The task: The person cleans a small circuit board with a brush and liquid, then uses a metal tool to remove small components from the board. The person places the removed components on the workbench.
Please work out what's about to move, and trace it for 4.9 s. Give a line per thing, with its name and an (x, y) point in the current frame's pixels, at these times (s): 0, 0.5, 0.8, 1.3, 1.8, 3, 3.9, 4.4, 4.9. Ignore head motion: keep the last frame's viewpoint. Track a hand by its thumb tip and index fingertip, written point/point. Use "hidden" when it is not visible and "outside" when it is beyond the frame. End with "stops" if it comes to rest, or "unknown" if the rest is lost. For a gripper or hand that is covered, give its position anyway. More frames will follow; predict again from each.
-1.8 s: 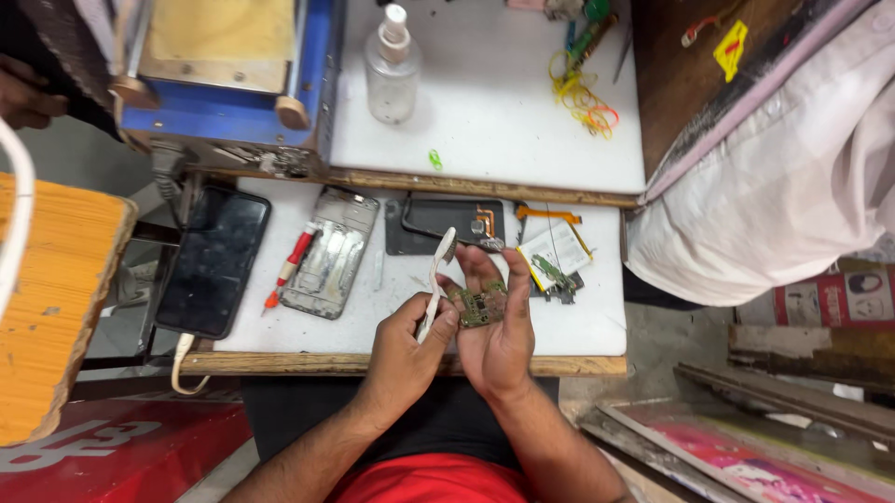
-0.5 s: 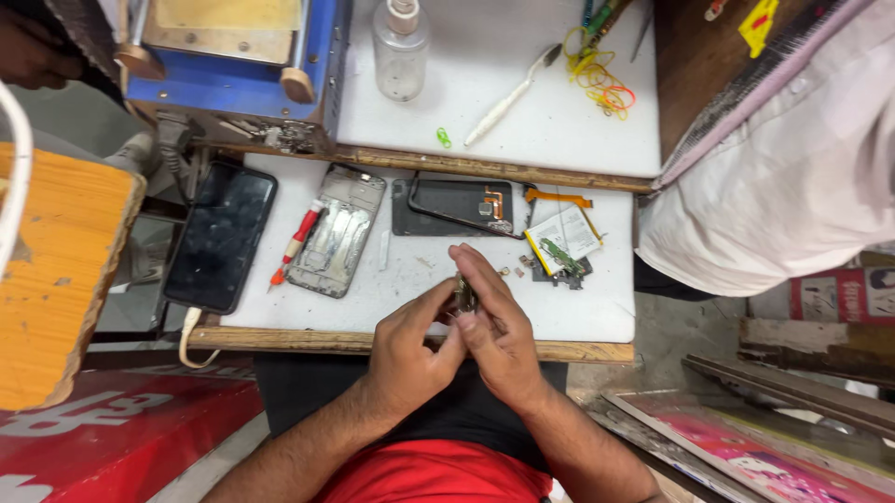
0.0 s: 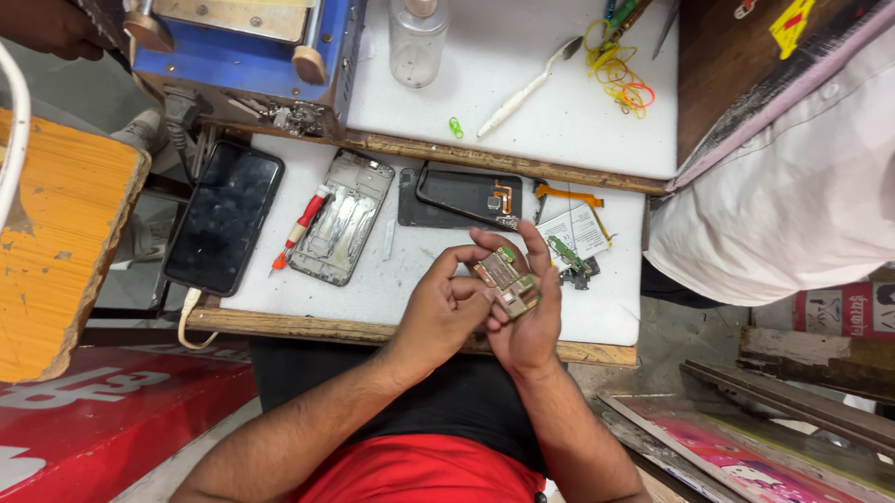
small green circuit board: (508, 282) (553, 296) (563, 296) (549, 280) (552, 276) (550, 278) (558, 288) (553, 285) (549, 287)
white toothbrush: (529, 88) (529, 88) (529, 88) (529, 88) (529, 88) (484, 271) (505, 321) (486, 307) (494, 281)
clear spray bottle: (417, 39) (417, 39) (435, 136) (505, 327) (515, 291) (464, 40) stops
left hand: (492, 290)/(492, 255) (468, 63)/outside (427, 144)/(392, 18) (514, 355)/(525, 276) (521, 301)/(510, 252) (473, 321)/(497, 265) (476, 341)/(511, 309) (471, 329)/(512, 292) (475, 330)/(512, 294)
right hand: (563, 266)/(525, 230) (615, 296)/(567, 264) (624, 274)/(565, 259) (629, 294)/(575, 231) (613, 266)/(576, 231) (596, 243)/(560, 238) (626, 250)/(575, 239) stops

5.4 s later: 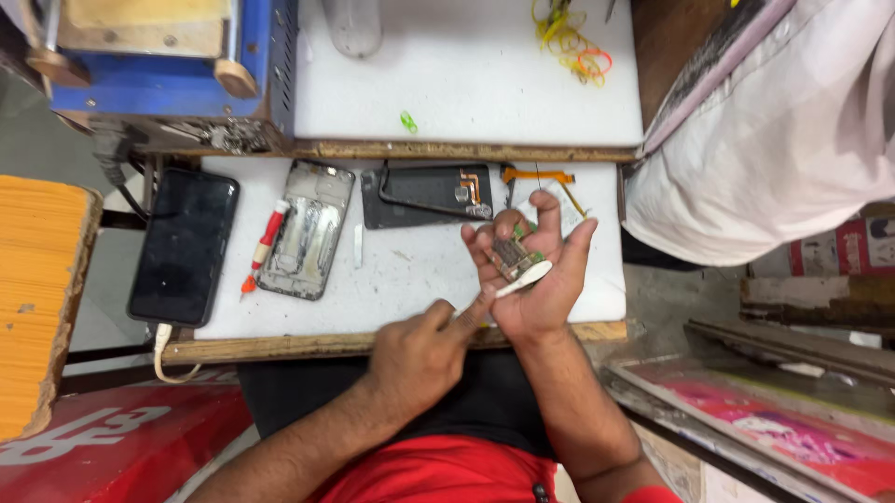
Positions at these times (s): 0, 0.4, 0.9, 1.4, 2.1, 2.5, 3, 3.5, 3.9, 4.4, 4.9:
small green circuit board: (516, 256) (527, 277) (524, 270) (522, 270) (522, 270) (527, 278) (522, 273) (518, 273) (518, 265) (513, 259) (512, 257)
white toothbrush: (488, 299) (467, 295) (460, 275) (477, 277) (460, 273) (461, 296) (458, 274) (472, 282) (490, 317) (485, 316) (442, 34)
left hand: (456, 340)/(488, 298) (440, 327)/(473, 285) (443, 328)/(474, 283) (450, 336)/(479, 288) (447, 336)/(467, 287) (438, 331)/(471, 284) (439, 326)/(469, 283) (449, 329)/(476, 282) (457, 334)/(483, 289) (452, 336)/(483, 289) (453, 101)/(451, 26)
right hand: (599, 230)/(536, 211) (599, 227)/(542, 211) (598, 227)/(548, 215) (595, 230)/(538, 217) (595, 228)/(541, 212) (598, 226)/(549, 212) (593, 227)/(543, 213) (592, 229)/(536, 215) (594, 225)/(541, 211) (594, 225)/(545, 209) (581, 217)/(529, 198)

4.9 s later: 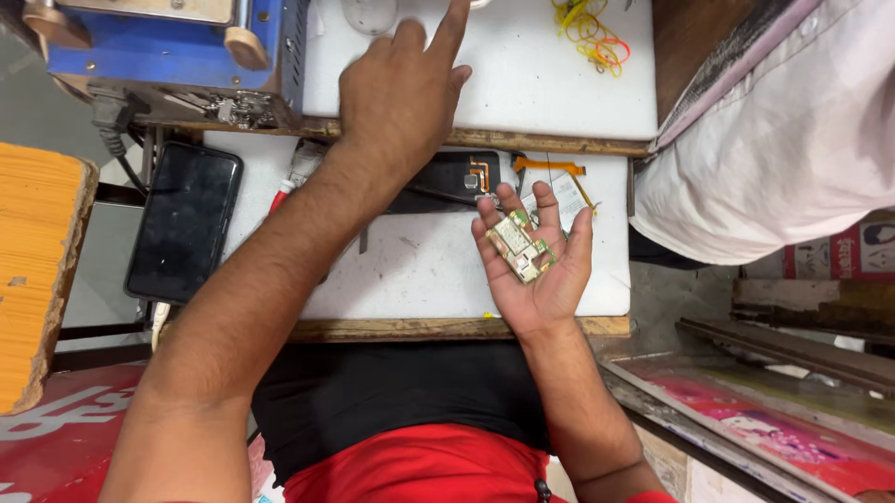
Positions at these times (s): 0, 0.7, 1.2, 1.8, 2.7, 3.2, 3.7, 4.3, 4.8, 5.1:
small green circuit board: (520, 246) (454, 269) (450, 256) (459, 258) (459, 259) (467, 254) stops
white toothbrush: (468, 6) (322, 77) (322, 77) hidden hidden hidden hidden hidden hidden hidden
thin metal blade tool: (364, 239) (364, 239) (359, 222) (379, 237) (415, 261) (427, 271) (437, 266) (440, 267) (431, 257) (434, 256)
left hand: (468, 82)/(470, 1) (445, 289)/(438, 270) (366, 240)/(348, 233) (427, 266)/(432, 242) (415, 257)/(416, 245) (422, 281)/(423, 263) (432, 282)/(431, 259) (422, 284)/(430, 265) (427, 267)/(422, 253) (429, 266)/(426, 252)
right hand: (593, 207)/(540, 186) (469, 265)/(465, 253) (460, 255)/(457, 247) (463, 255)/(460, 246) (467, 258)/(457, 235) (481, 249)/(470, 228) stops

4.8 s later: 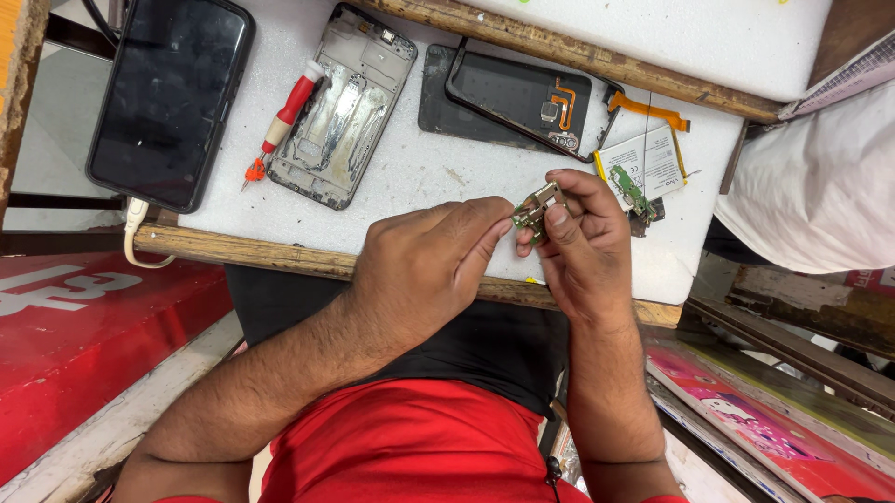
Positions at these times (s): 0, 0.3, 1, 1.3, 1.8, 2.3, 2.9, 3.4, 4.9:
small green circuit board: (537, 210) (537, 210) (535, 206) (533, 209) (532, 213) (538, 219) (531, 219) (535, 220) (536, 228)
thin metal blade tool: (512, 218) (515, 215) (510, 212) (504, 218) (502, 218) (499, 219) (500, 223) (501, 225) (499, 231)
left hand: (502, 229)/(503, 210) (504, 227)/(506, 208) (501, 221)/(500, 204) (492, 230)/(492, 209) (487, 224)/(497, 197) (495, 225)/(477, 218) (473, 201)/(509, 161) (487, 216)/(527, 185) (496, 221)/(522, 207)
right hand: (557, 210)/(553, 175) (551, 211)/(549, 178) (547, 210)/(549, 178) (540, 214)/(544, 185) (529, 224)/(536, 202) (525, 228)/(530, 208) (521, 225)/(530, 208) (521, 227)/(529, 210) (520, 233)/(529, 219)

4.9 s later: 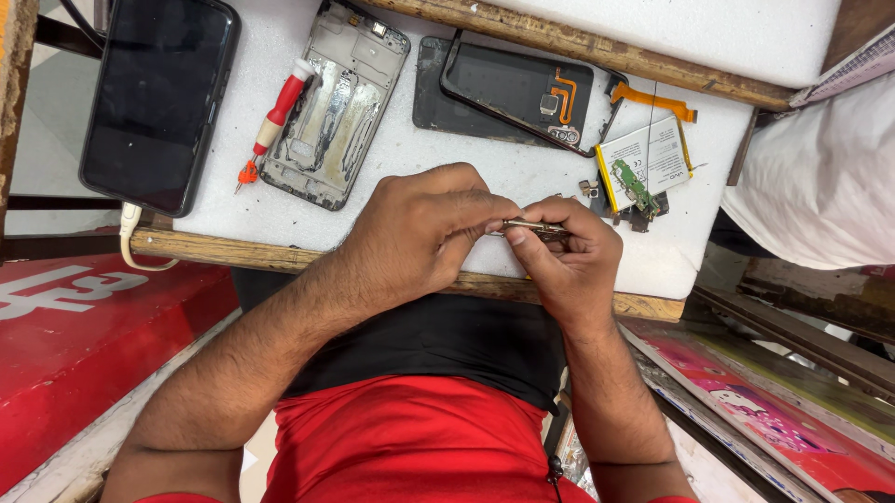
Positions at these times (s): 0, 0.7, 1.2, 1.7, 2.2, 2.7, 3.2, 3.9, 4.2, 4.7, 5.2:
small green circuit board: (531, 226) (537, 230) (544, 226) (538, 233) (545, 235) (529, 226) (515, 206) (524, 205) (523, 205) (522, 209) (511, 208)
thin metal blade tool: (492, 232) (477, 232) (465, 232) (464, 235) (463, 238) (470, 223) (477, 207) (491, 207) (451, 217) stops
left hand: (488, 222)/(515, 207) (478, 231)/(522, 215) (494, 235)/(518, 210) (482, 241)/(526, 224) (500, 255)/(517, 233) (477, 236)/(496, 206) (469, 209)/(476, 190) (476, 211)/(489, 192) (473, 217)/(500, 188) (486, 214)/(494, 197) (470, 216)/(490, 197)
right hand: (515, 232)/(525, 217) (514, 235)/(521, 220) (519, 230)/(527, 216) (517, 239)/(524, 226) (514, 241)/(518, 230) (520, 229)/(526, 214) (506, 213)/(516, 199) (514, 211)/(524, 197) (507, 211)/(519, 198) (502, 205)/(510, 197) (498, 206)/(507, 199)

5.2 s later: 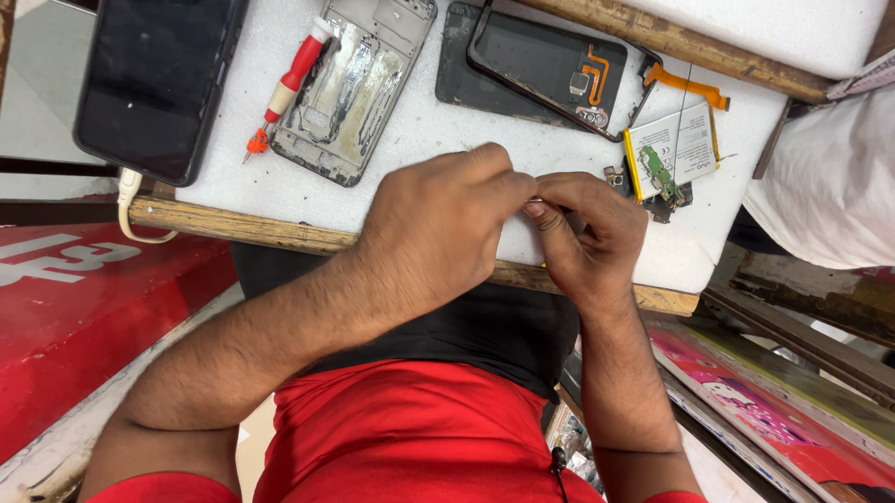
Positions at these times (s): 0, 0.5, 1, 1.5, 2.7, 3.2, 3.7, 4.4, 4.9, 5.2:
small green circuit board: (540, 201) (549, 207) (538, 205) (533, 206) (544, 201) (541, 199) (549, 197) (545, 189) (561, 203) (564, 207)
thin metal blade tool: (481, 208) (481, 207) hidden hidden hidden hidden hidden (515, 188) (481, 190) (487, 204)
left hand: (499, 208)/(522, 190) (515, 213)/(532, 190) (509, 204)/(515, 192) (512, 202)/(510, 198) (505, 210)/(517, 190) (507, 202)/(513, 184) (513, 201)/(527, 177) (511, 186)/(511, 172) (485, 193)/(483, 184) (484, 212)/(502, 204)
right hand: (527, 198)/(536, 192) (524, 203)/(538, 192) (519, 205)/(531, 199) (515, 209)/(530, 202) (531, 204)/(548, 191) (541, 202)/(559, 188) (548, 200)/(563, 187) (539, 203)/(571, 160) (563, 209)/(626, 175) (554, 213)/(627, 176)

